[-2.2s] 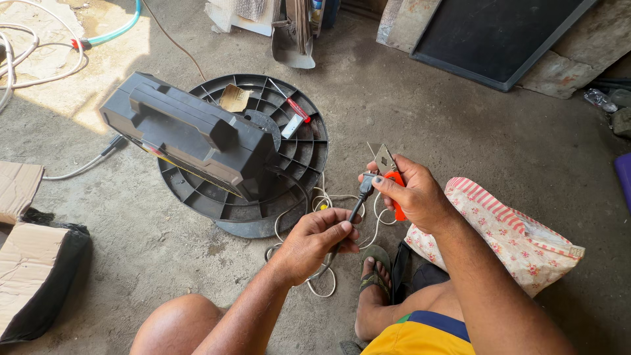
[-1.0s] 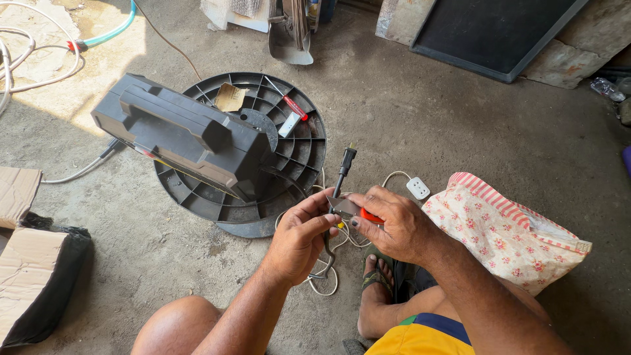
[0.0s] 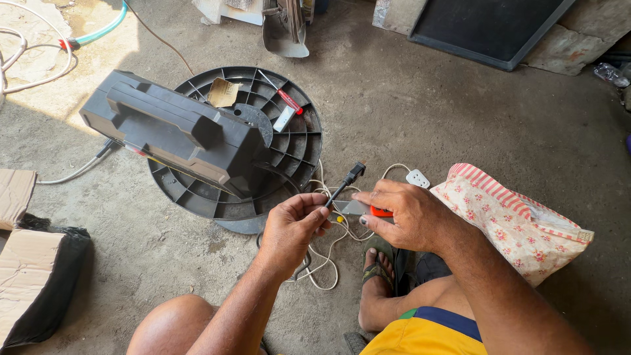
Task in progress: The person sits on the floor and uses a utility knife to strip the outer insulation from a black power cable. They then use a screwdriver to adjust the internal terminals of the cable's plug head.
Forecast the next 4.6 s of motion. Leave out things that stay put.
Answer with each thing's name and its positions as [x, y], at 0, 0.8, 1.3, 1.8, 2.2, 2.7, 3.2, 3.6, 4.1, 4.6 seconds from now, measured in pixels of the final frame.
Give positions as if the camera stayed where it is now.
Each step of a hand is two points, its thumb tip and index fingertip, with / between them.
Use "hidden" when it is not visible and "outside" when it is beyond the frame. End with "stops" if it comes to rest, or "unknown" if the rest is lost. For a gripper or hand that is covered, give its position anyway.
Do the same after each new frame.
orange utility knife: [373, 210] [361, 209] [363, 210] [372, 215] [381, 195] [322, 213] [354, 149] [324, 195] [278, 205] [268, 209]
black power cable with plug: [331, 199] [332, 195] [332, 196] [332, 208] [332, 213] [271, 234] [306, 176] [265, 212] [261, 215] [258, 219]
black and yellow pressure washer: [172, 132] [172, 132] [172, 132] [172, 132] [172, 132] [172, 132] [196, 124] stops
left hand: [325, 208]/[329, 201] [332, 212]/[334, 195] [336, 217]/[336, 195] [339, 225]/[338, 206] [332, 221]/[337, 213] [260, 242]/[260, 240] [295, 182]/[300, 182] [256, 221]/[252, 223] stops
right hand: [367, 222]/[356, 196] [355, 220]/[345, 194] [355, 221]/[345, 195] [362, 232]/[351, 204] [366, 218]/[362, 176] [305, 228]/[298, 206] [345, 163]/[346, 140] [320, 204]/[315, 180] [284, 207]/[281, 201] [275, 208]/[267, 207]

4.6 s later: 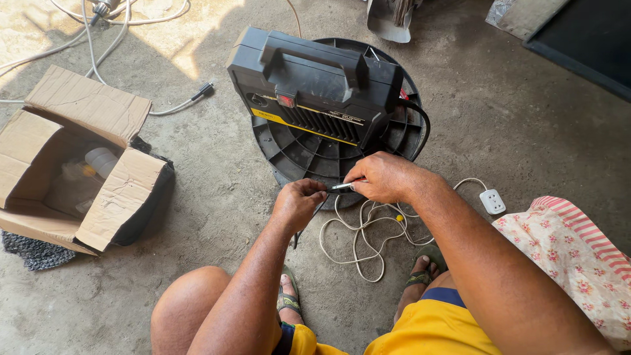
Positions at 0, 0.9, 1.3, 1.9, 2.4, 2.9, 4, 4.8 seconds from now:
orange utility knife: [348, 185] [341, 185] [342, 184] [346, 183] [352, 181] [397, 161] [395, 141] [395, 141]
black power cable with plug: [328, 192] [328, 193] [328, 193] [330, 192] [332, 191] [336, 190] [368, 185] [377, 185]
left hand: [325, 195]/[323, 191] [325, 195]/[325, 191] [324, 194]/[324, 192] [324, 194]/[325, 191] [325, 194]/[325, 191] [326, 192]/[325, 192] [361, 189]/[363, 193] [373, 191]/[374, 191]
right hand: [356, 186]/[346, 184] [351, 185]/[344, 183] [353, 184]/[345, 184] [357, 182]/[350, 182] [365, 180]/[358, 181] [404, 161]/[399, 157] [378, 173]/[376, 167] [386, 185]/[387, 182]

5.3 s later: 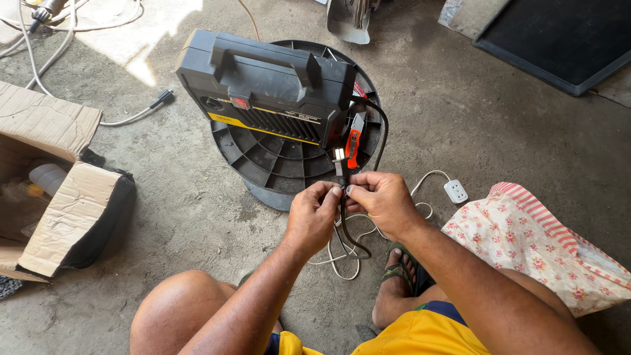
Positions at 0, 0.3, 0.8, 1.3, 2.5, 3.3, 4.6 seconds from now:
right hand: [350, 187]/[343, 183] [356, 189]/[349, 185] [355, 187]/[349, 187] [353, 187]/[347, 192] [359, 191]/[356, 198] [355, 193]/[353, 202] [358, 190]/[355, 196]

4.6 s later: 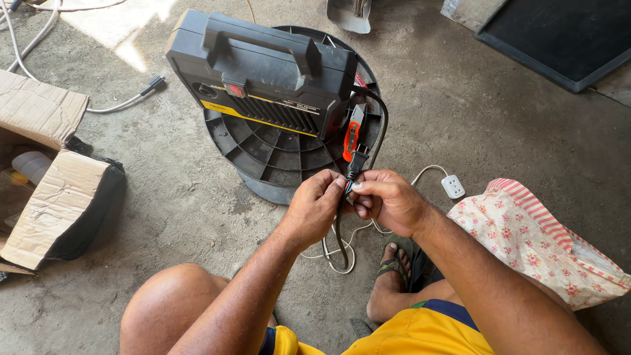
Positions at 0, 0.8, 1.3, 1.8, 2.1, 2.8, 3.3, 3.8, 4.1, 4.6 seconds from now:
black power cable with plug: [348, 185] [359, 199] [356, 201] [352, 192] [349, 192] [340, 192] [347, 190] [343, 188] [347, 188] [350, 193]
left hand: [343, 177]/[350, 187] [354, 191]/[361, 204] [349, 198]/[347, 194] [343, 204]/[345, 194] [344, 204]/[334, 206] [336, 198]/[337, 204] [347, 193]/[343, 197] [343, 189]/[346, 194] [347, 192]/[348, 191] [345, 192]/[348, 199]
right hand: [360, 185]/[357, 192] [370, 170]/[359, 183] [369, 167]/[359, 180] [368, 171]/[356, 180] [353, 178]/[350, 169] [349, 199]/[345, 197] [357, 196]/[353, 193] [351, 192]/[350, 188] [356, 191]/[356, 188] [359, 192]/[355, 195]

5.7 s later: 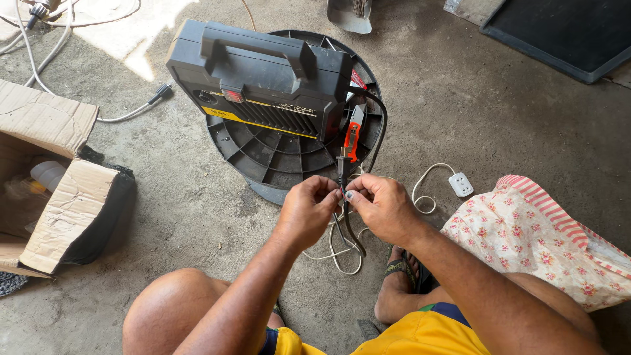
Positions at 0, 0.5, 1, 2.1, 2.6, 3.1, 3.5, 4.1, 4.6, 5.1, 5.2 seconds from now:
right hand: [351, 196]/[349, 194] [349, 198]/[348, 194] [349, 197]/[347, 194] [364, 176]/[350, 171] [374, 170]/[361, 157] [373, 176]/[360, 167] [366, 181]/[362, 173] [367, 180]/[361, 171] [372, 178]/[357, 175] [372, 175]/[359, 176] [363, 179]/[351, 178]

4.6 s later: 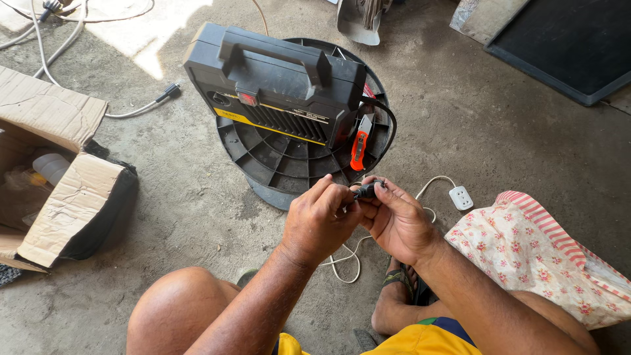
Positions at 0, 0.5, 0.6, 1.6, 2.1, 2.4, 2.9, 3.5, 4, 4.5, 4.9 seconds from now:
orange utility knife: [361, 143] [361, 143] [361, 143] [375, 144] [366, 191] [350, 191] [331, 186] [330, 185] [322, 183] stops
black power cable with plug: [359, 194] [361, 196] [357, 199] [291, 195] [307, 187] [310, 184] stops
left hand: [354, 202]/[346, 199] [357, 199]/[353, 196] [350, 207]/[348, 207] [286, 196]/[283, 196] [299, 189]/[299, 187] [298, 181]/[296, 177] [300, 182]/[300, 177] stops
right hand: [382, 185]/[366, 182] [382, 182]/[368, 183] [371, 185]/[360, 184] [374, 159]/[381, 144] [369, 197]/[368, 187] [350, 193]/[342, 178] [330, 190]/[322, 176] [335, 188]/[328, 177] [332, 188]/[328, 178] [329, 186]/[331, 180] [334, 189]/[335, 182]

